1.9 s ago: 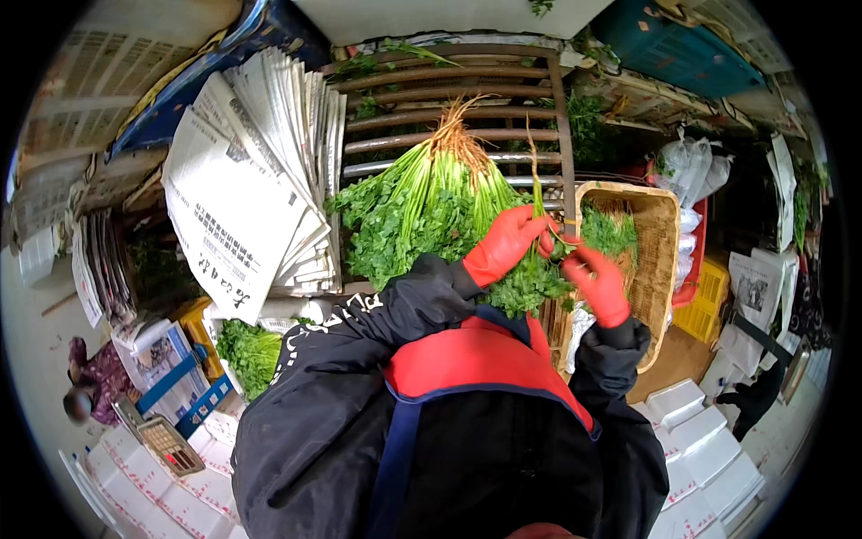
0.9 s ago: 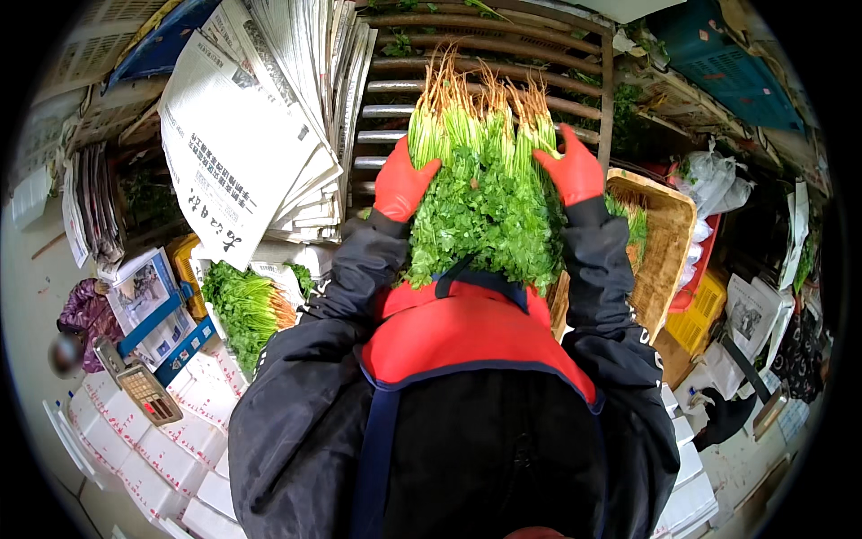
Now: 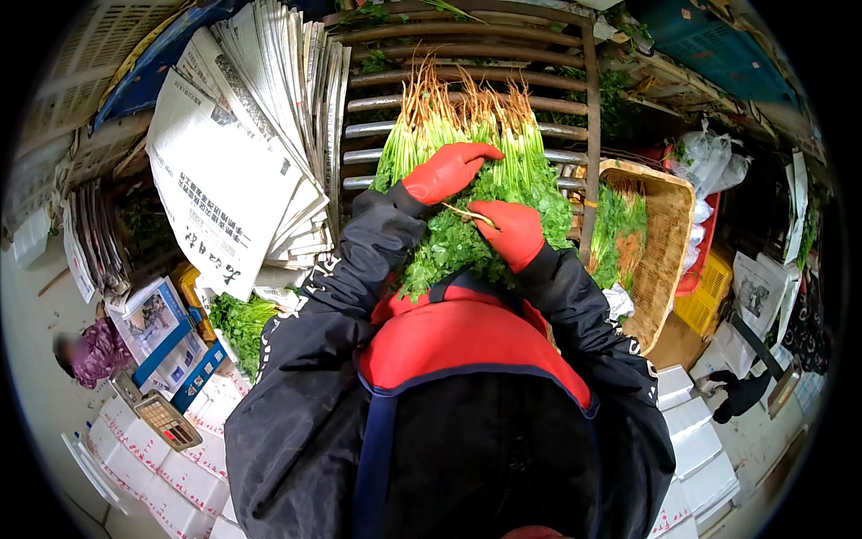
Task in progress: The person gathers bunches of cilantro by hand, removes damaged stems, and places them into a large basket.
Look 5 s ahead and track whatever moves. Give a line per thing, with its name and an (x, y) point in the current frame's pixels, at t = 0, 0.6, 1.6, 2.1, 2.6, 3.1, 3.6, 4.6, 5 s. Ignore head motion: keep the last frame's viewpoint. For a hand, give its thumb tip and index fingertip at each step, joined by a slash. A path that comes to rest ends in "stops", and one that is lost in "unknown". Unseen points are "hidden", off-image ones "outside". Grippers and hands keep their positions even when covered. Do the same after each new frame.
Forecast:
handful of cilantro: hidden hidden (525, 195) (540, 205) (538, 191) (549, 190) (551, 191) (555, 192) (564, 188)
single damaged cilantro stem: (469, 214) (452, 243) hidden hidden hidden hidden hidden hidden hidden
left hand: (482, 162)/(499, 155) (485, 162)/(500, 154) (519, 154)/(497, 145) (541, 162)/(508, 123) (514, 152)/(487, 116) (532, 154)/(518, 141) (528, 154)/(528, 161) (553, 152)/(544, 143) (548, 145)/(547, 150)
right hand: (473, 220)/(472, 210) (453, 251)/(456, 245) (521, 118)/(544, 96) (546, 109)/(549, 113) (520, 113)/(538, 100) (545, 112)/(536, 107) (545, 117)/(542, 109) (550, 121)/(543, 123) (555, 123)/(548, 123)

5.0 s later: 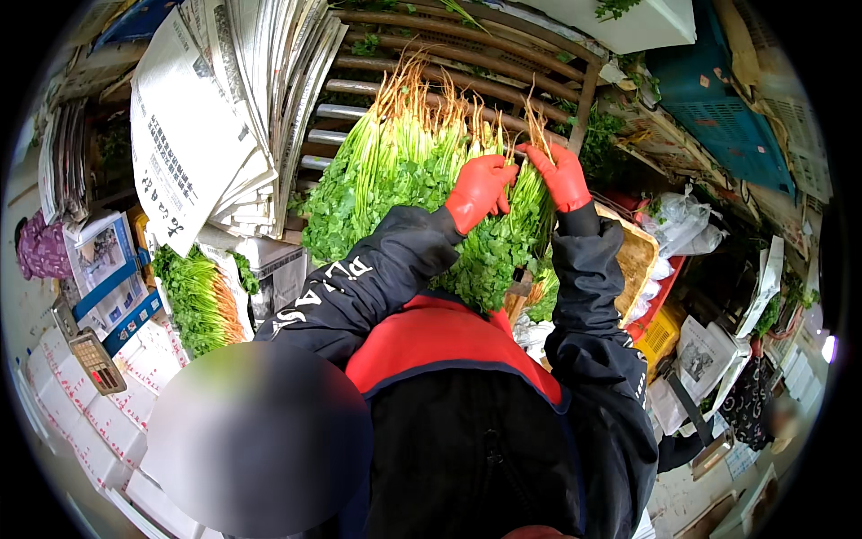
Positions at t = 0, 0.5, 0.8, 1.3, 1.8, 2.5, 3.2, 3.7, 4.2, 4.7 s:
handful of cilantro: (520, 216) (506, 226) (513, 226) (516, 258) (567, 268) (525, 207) (503, 211) (579, 203) (587, 209) (595, 219)
left hand: (516, 169)/(514, 174) (506, 174)/(505, 162) (516, 175)/(522, 179) (505, 166)/(507, 173) (575, 186)/(573, 159) (477, 169)/(459, 151) (491, 172)/(466, 146) (490, 172)/(468, 148) (580, 144)/(567, 131) (604, 181)/(603, 171)
right hand: (529, 150)/(523, 148) (512, 165)/(515, 156) (527, 173)/(523, 162) (559, 236)/(543, 247) (610, 234)/(608, 227) (541, 136)/(534, 134) (499, 153)/(507, 143) (621, 142)/(630, 136) (612, 162)/(615, 148) (628, 156)/(625, 153)

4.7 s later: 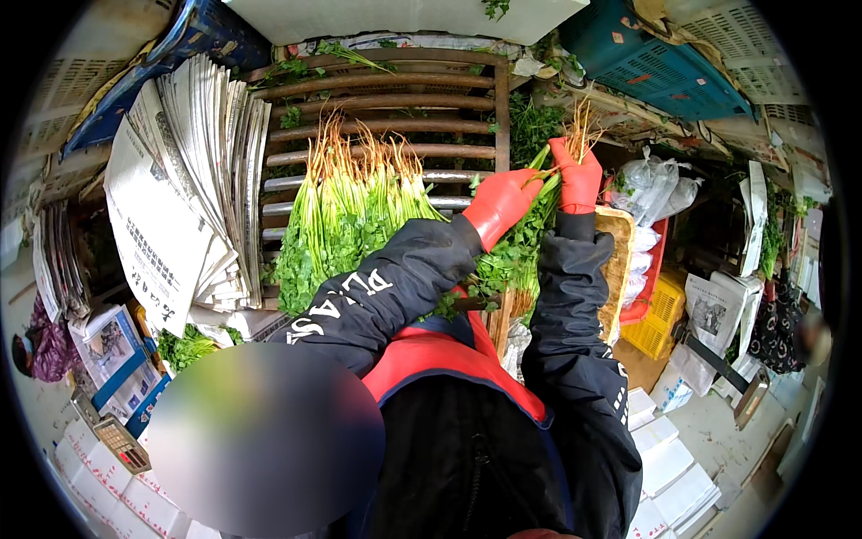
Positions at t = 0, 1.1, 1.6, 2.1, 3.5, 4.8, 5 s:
handful of cilantro: (536, 216) (476, 233) (476, 222) (452, 229) (446, 233) (459, 236) (453, 242)
left hand: (537, 176)/(536, 166) (413, 210)/(408, 198) (421, 227)/(431, 205) (413, 204)/(403, 189) (427, 211)/(411, 189) (410, 181)/(415, 184) (422, 183)/(425, 187)
right hand: (555, 142)/(553, 141) (438, 185)/(440, 175) (440, 167)/(455, 163) (419, 175)/(434, 163) (435, 193)/(433, 179) (451, 196)/(450, 187) (435, 200)/(440, 188)

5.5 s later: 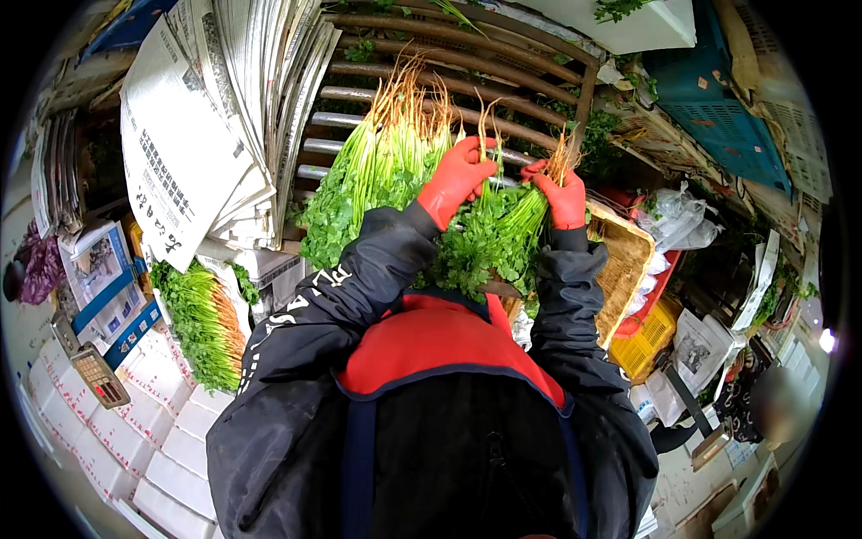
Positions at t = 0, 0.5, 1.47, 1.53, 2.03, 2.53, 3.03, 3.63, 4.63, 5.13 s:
handful of cilantro: (515, 222) (512, 224) (474, 199) (473, 199) (472, 201) (462, 201) (470, 200) (458, 204) (454, 209) (471, 215)
left hand: (494, 162)/(493, 145) (506, 175)/(506, 150) (451, 154)/(438, 154) (449, 156)/(437, 157) (449, 172)/(444, 163) (430, 177)/(433, 162) (437, 169)/(425, 171) (437, 165)/(427, 162) (435, 155)/(431, 159) (441, 147)/(439, 151)
right hand: (535, 174)/(534, 164) (525, 175)/(526, 170) (462, 133)/(473, 126) (467, 133)/(474, 128) (453, 137)/(463, 129) (437, 130)/(450, 123) (457, 134)/(461, 128) (445, 144)/(442, 129) (442, 156)/(440, 144) (488, 156)/(484, 153)

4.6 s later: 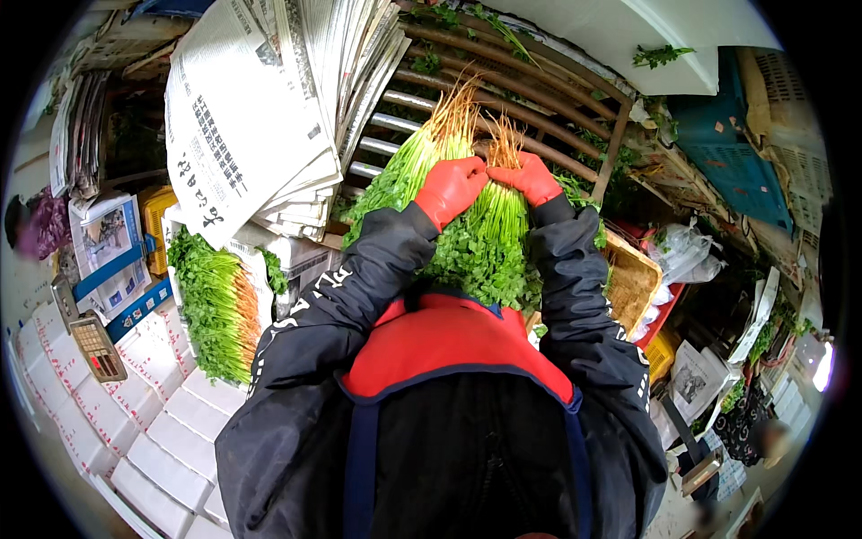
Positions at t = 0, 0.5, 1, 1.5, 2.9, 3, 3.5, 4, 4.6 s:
handful of cilantro: (496, 222) (510, 230) (690, 235) (522, 241) (489, 207) (496, 207) (480, 203) (510, 233) (465, 220)
left hand: (486, 170)/(480, 173) (490, 163)/(487, 167) (499, 157)/(495, 158) (453, 155)/(437, 152) (456, 175)/(438, 168) (455, 173)/(437, 166) (446, 171)/(440, 168) (443, 167)/(434, 156) (451, 170)/(432, 145)
right hand: (491, 172)/(488, 161) (532, 177)/(527, 174) (746, 237)/(745, 232) (529, 172)/(530, 173) (486, 147)/(479, 142) (486, 149)/(483, 146) (454, 130)/(471, 129) (495, 156)/(493, 158) (440, 142)/(458, 130)

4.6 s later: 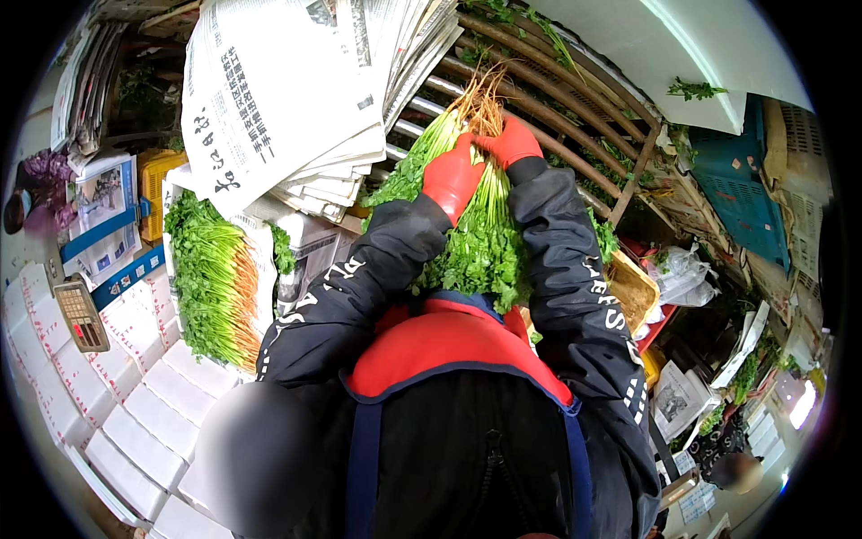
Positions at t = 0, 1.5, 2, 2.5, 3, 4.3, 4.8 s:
large bunch of cilantro: (431, 162) (476, 200) (487, 209) (684, 215) (715, 208) (523, 204) (536, 217)
left hand: (482, 166)/(467, 138) (468, 156)/(465, 143) (483, 175)/(482, 155) (501, 165)/(501, 137) (565, 176)/(578, 142) (529, 185)/(510, 163) (526, 180)/(531, 147)
right hand: (474, 136)/(491, 127) (492, 152)/(491, 123) (489, 149)/(488, 144) (743, 232)/(739, 229) (768, 246)/(765, 237) (547, 190)/(582, 167) (567, 228)/(570, 217)

